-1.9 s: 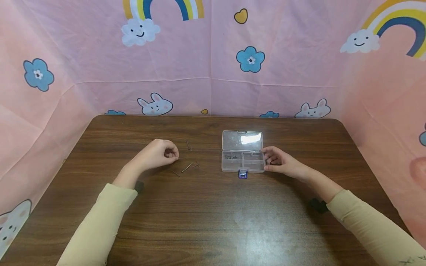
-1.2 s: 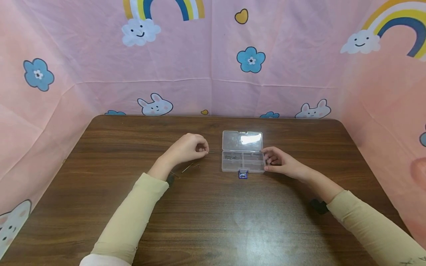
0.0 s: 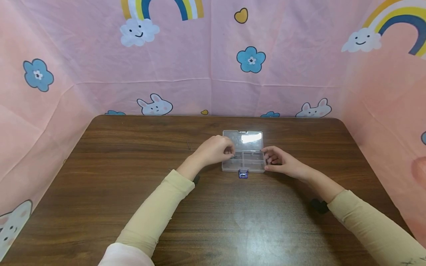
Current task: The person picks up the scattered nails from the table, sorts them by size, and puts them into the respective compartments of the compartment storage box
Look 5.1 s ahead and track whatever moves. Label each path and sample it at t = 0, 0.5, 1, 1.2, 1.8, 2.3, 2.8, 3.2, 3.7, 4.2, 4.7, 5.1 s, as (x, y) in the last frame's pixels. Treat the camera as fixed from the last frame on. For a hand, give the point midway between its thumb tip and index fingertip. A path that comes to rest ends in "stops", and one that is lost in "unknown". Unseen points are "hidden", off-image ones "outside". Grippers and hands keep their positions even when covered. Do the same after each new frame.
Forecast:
left hand: (225, 155) (226, 155) (216, 150) (208, 149) (190, 150) (179, 154) (171, 160) (167, 164) (165, 168) (165, 169) (164, 169) (166, 165)

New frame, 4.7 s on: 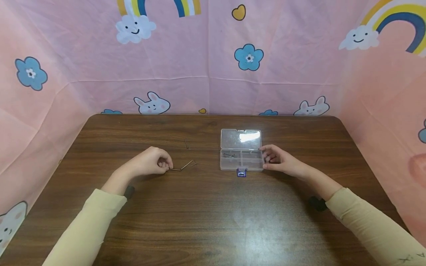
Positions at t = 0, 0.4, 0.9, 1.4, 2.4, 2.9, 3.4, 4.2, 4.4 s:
long metal nail: (175, 170) (178, 166) (188, 159) (204, 154) (231, 152) (233, 155) hidden hidden hidden
left hand: (161, 168) (164, 164) (174, 158) (190, 154) (218, 150) (221, 153) (219, 150) (200, 145) (195, 143)

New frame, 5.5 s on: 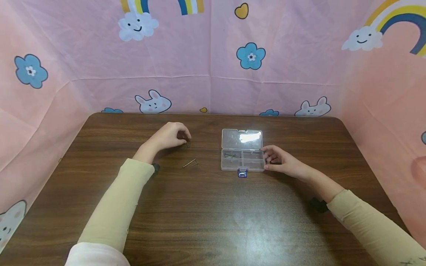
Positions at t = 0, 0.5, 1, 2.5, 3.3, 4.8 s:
long metal nail: (187, 145) (187, 145) (188, 145) (204, 145) (225, 150) hidden
left hand: (181, 140) (180, 141) (179, 142) (191, 144) (213, 151) (219, 151)

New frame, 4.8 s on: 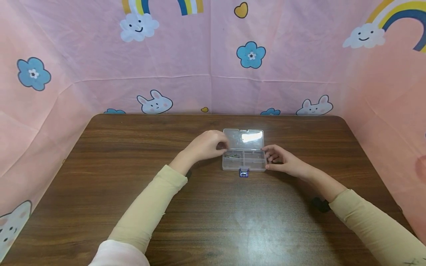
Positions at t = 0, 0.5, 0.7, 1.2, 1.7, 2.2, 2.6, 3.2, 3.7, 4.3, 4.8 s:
long metal nail: (190, 163) (190, 163) (190, 163) (190, 163) (190, 163) (192, 161) (193, 161) (195, 157) (206, 153) (224, 151) (233, 152)
left hand: (220, 150) (209, 150) (204, 151) (192, 152) (185, 157) (184, 163) (182, 162) (182, 157) (195, 153) (211, 151) (221, 152)

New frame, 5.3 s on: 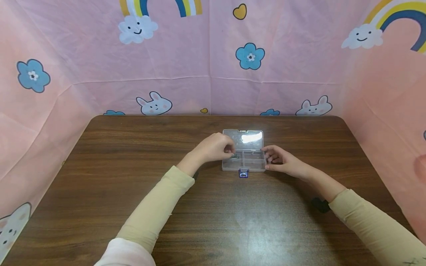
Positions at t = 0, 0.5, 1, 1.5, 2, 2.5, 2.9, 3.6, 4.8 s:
left hand: (225, 154) (225, 153) (212, 147) (200, 144) (192, 141) (189, 142) (189, 144) (187, 146) (192, 145)

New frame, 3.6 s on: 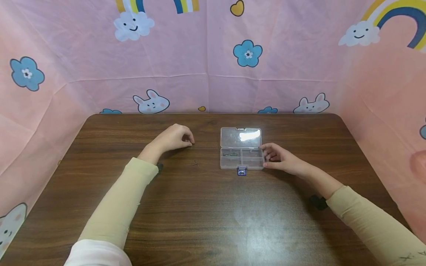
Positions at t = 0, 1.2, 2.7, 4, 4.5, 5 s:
short metal nail: (192, 144) (200, 143) (229, 159) (225, 162) stops
left hand: (185, 144) (190, 143) (220, 158) (208, 150) (195, 151) (189, 157)

